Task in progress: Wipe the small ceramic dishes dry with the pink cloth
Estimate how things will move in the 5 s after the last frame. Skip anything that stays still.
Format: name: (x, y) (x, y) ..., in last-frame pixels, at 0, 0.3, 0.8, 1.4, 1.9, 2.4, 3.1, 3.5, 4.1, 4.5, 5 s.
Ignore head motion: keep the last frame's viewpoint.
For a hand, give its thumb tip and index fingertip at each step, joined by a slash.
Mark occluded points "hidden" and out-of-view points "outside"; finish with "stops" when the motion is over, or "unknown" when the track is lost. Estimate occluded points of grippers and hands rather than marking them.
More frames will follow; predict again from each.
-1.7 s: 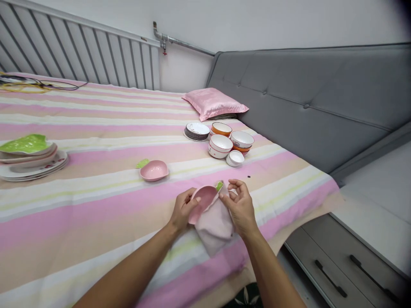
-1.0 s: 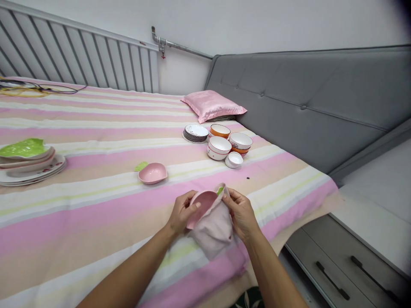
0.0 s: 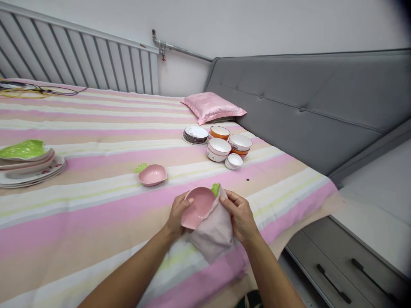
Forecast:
pink radish-shaped dish with green leaf handle: (198, 206) (200, 210) (196, 204) (197, 201) (208, 194) (204, 193) (193, 198) (197, 203) (194, 201) (197, 204) (198, 204)
left hand: (195, 199)/(201, 198) (199, 206)/(202, 207) (193, 196)/(195, 199) (191, 198)/(193, 197) (205, 207)/(206, 196) (195, 193)/(202, 187) (183, 188)/(187, 184) (190, 191)/(194, 191) (186, 190)/(189, 189) (188, 191)/(192, 190) (189, 191)/(193, 191)
right hand: (222, 197)/(217, 190) (220, 198)/(216, 193) (213, 203)/(211, 203) (205, 207)/(200, 209) (212, 199)/(207, 197) (212, 199)/(206, 197) (212, 199)/(211, 202) (220, 195)/(214, 187) (219, 196)/(216, 191) (224, 193)/(223, 190) (227, 193)/(225, 188)

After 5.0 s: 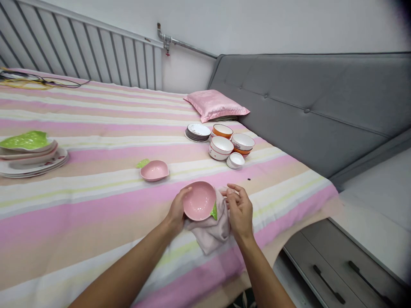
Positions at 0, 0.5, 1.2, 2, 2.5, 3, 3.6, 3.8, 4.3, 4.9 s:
pink radish-shaped dish with green leaf handle: (200, 201) (194, 194) (196, 196) (193, 196) (194, 195) (198, 200) (195, 199) (193, 197) (191, 193) (196, 199)
left hand: (191, 187)/(195, 187) (185, 184)/(188, 183) (188, 186)/(192, 184) (183, 185)/(186, 184) (183, 185)/(187, 184) (190, 187)/(193, 191) (185, 187)/(186, 188) (182, 186)/(186, 186) (179, 184)/(185, 184) (189, 186)/(193, 189)
right hand: (230, 191)/(228, 186) (219, 196)/(219, 187) (215, 197)/(213, 192) (211, 200)/(208, 200) (211, 200)/(208, 201) (215, 199)/(215, 199) (212, 199)/(210, 202) (208, 202)/(209, 206) (208, 203)/(206, 204) (213, 202)/(212, 200)

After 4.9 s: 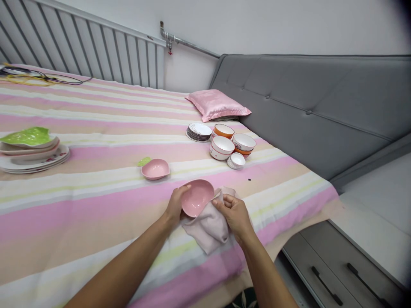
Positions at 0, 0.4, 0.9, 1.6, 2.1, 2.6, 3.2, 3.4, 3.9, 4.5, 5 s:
pink radish-shaped dish with green leaf handle: (197, 198) (209, 185) (204, 184) (207, 202) (206, 202) (207, 196) (215, 190) (214, 191) (212, 196) (211, 199) (201, 200)
pale pink cloth: (212, 225) (213, 222) (212, 222) (216, 226) (214, 225) (215, 225) (215, 224) (213, 224) (215, 224) (219, 216) (232, 213)
left hand: (191, 185)/(195, 188) (206, 195)/(205, 189) (201, 189)/(200, 184) (206, 201)/(203, 204) (206, 200)/(205, 204) (201, 192)/(202, 195) (214, 203)/(212, 194) (212, 200)/(209, 199) (206, 199)/(202, 203) (204, 201)/(202, 196) (198, 202)/(201, 193)
right hand: (214, 201)/(213, 199) (221, 195)/(220, 194) (216, 195)/(215, 194) (221, 197)/(218, 192) (220, 195)/(217, 189) (212, 202)/(210, 208) (213, 199)/(210, 201) (210, 200)/(210, 200) (212, 202)/(213, 200) (229, 192)/(227, 193) (208, 203)/(201, 191)

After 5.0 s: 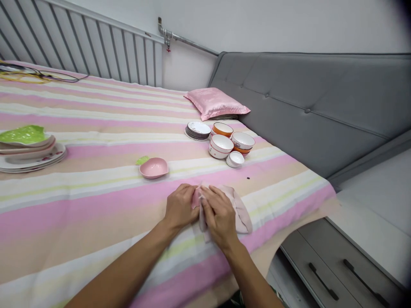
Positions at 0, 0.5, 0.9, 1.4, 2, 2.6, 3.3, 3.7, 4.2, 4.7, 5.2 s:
pink radish-shaped dish with green leaf handle: (200, 198) (204, 201) (203, 201) (198, 199) (204, 200) (209, 202) (213, 188) (215, 192) (219, 197) (213, 196) (198, 197)
pale pink cloth: (231, 211) (222, 214) (220, 214) (231, 211) (219, 215) (218, 220) (219, 218) (221, 221) (232, 210) (221, 220) (235, 213)
left hand: (197, 201)/(200, 192) (202, 207)/(204, 194) (202, 205)/(203, 191) (194, 201)/(198, 197) (202, 207)/(205, 193) (202, 208)/(209, 194) (203, 198)/(207, 189) (206, 198)/(209, 203) (214, 206)/(221, 200) (212, 204)/(219, 200) (208, 205)/(211, 199)
right hand: (206, 202)/(200, 190) (218, 193)/(211, 185) (215, 195)/(210, 184) (204, 203)/(195, 189) (219, 190)/(211, 193) (220, 194)/(217, 192) (230, 187)/(231, 177) (233, 185)/(228, 180) (253, 184)/(246, 176) (223, 193)/(221, 176) (199, 206)/(192, 190)

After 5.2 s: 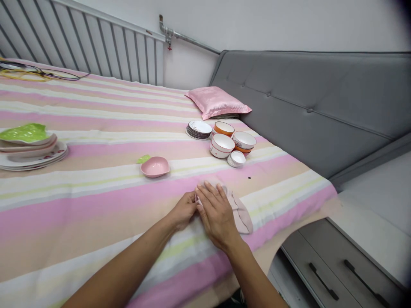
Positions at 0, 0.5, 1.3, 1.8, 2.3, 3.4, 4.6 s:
pink radish-shaped dish with green leaf handle: (199, 197) (205, 200) (213, 200) (203, 199) (199, 191) (201, 182) (205, 203)
pale pink cloth: (236, 213) (221, 215) (221, 217) (235, 216) (236, 216) (214, 219) (218, 221)
left hand: (210, 205)/(212, 198) (215, 206)/(215, 207) (214, 209)/(221, 206) (213, 209)/(208, 205) (204, 199)/(204, 190) (186, 188)/(183, 184) (202, 210)/(206, 206)
right hand: (201, 206)/(194, 189) (215, 194)/(207, 181) (230, 189)/(224, 177) (209, 196)/(202, 183) (205, 197)/(199, 183) (216, 195)/(216, 176) (214, 199)/(205, 184)

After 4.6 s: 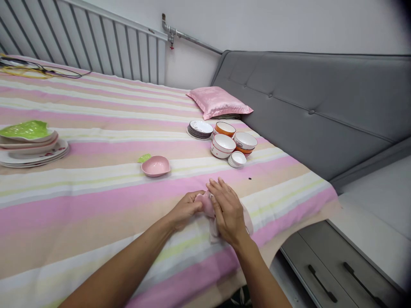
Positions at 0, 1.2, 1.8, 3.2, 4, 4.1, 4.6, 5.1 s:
pink radish-shaped dish with green leaf handle: (207, 203) (208, 192) (208, 189) (208, 189) (202, 186) (203, 184) (202, 182) (205, 187)
pale pink cloth: (220, 222) (216, 216) (216, 215) stops
left hand: (203, 210)/(208, 206) (198, 205)/(197, 198) (197, 206)/(203, 192) (205, 206)/(210, 191) (200, 203)/(200, 194) (199, 202)/(197, 194) (198, 198)/(195, 190) (202, 206)/(207, 190)
right hand: (216, 199)/(207, 184) (223, 191)/(222, 175) (213, 196)/(226, 176) (224, 194)/(221, 187) (217, 198)/(210, 190) (215, 198)/(208, 190) (221, 196)/(215, 187) (222, 197)/(215, 188)

